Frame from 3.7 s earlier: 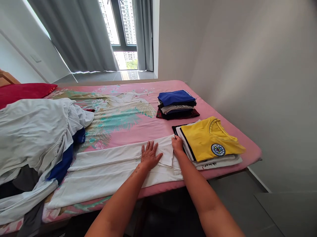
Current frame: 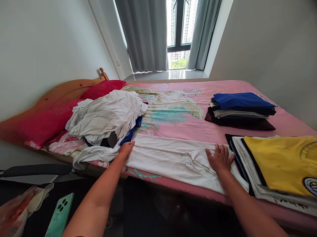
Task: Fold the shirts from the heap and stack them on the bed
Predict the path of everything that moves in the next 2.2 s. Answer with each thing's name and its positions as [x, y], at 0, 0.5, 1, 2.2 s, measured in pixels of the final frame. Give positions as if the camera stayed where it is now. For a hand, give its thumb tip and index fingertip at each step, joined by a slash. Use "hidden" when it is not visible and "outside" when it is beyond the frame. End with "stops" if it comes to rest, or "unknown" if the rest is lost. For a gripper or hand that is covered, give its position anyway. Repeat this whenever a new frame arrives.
white T-shirt with black lettering: [176, 160] [191, 162] stops
left hand: [134, 141]/[133, 147] [159, 149]/[156, 148] [154, 158]/[155, 149] [165, 148]/[162, 139]

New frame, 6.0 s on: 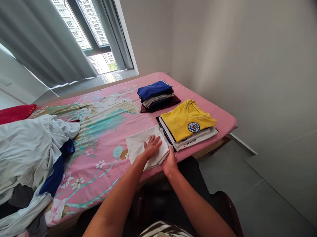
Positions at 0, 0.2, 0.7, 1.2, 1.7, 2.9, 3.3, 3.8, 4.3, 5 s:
white T-shirt with black lettering: [146, 147] [146, 148] [148, 148] [147, 149] [147, 148] [146, 152] [145, 155] [135, 150] [113, 147] [118, 169]
left hand: [161, 141]/[159, 137] [164, 145]/[160, 138] [149, 169]/[154, 161] [151, 170]/[156, 163] [152, 166]/[156, 161] [144, 172]/[139, 160] [135, 176]/[128, 168] [119, 166]/[123, 160] [102, 171]/[107, 167] [100, 202]/[108, 192]

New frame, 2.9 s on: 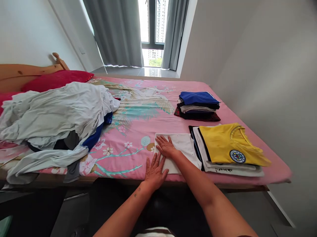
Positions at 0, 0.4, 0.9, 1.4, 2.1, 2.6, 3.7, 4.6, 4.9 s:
white T-shirt with black lettering: [176, 153] [172, 154] [170, 146] [151, 134] [150, 155] [151, 152] [150, 156] stops
left hand: [166, 169]/[165, 156] [157, 168]/[153, 158] [151, 152]/[155, 149] [133, 149]/[139, 147] [126, 175]/[135, 170] [144, 170]/[142, 158] [141, 141]/[138, 134] [146, 141]/[141, 133] [145, 142]/[142, 135]
right hand: [156, 146]/[155, 139] [163, 137]/[159, 132] [165, 126]/[162, 125] [171, 140]/[168, 139] [175, 166]/[169, 164] [158, 169]/[162, 158] [162, 141]/[167, 135] [157, 140]/[165, 134] [157, 141]/[165, 134]

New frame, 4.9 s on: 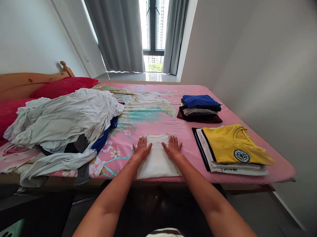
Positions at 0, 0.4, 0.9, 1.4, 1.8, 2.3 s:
white T-shirt with black lettering: [158, 157] [158, 157] [158, 155] [159, 155] [158, 140] [159, 138]
left hand: [152, 144]/[148, 137] [146, 169]/[144, 157] [143, 159]/[140, 152] [146, 140]/[144, 141] [143, 129]/[143, 127] [148, 160]/[150, 152]
right hand: [163, 143]/[170, 136] [174, 161]/[178, 151] [175, 157]/[177, 151] [170, 140]/[171, 140] [171, 129]/[173, 126] [169, 161]/[168, 153]

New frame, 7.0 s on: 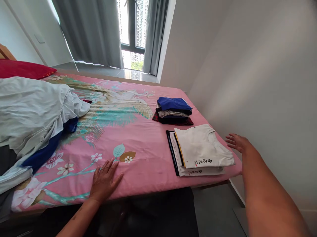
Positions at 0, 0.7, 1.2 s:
left hand: [120, 174]/[118, 162] [120, 180]/[117, 167] [111, 180]/[111, 170]
right hand: [229, 130]/[226, 131] [180, 141]/[178, 137] [125, 164]/[127, 158]

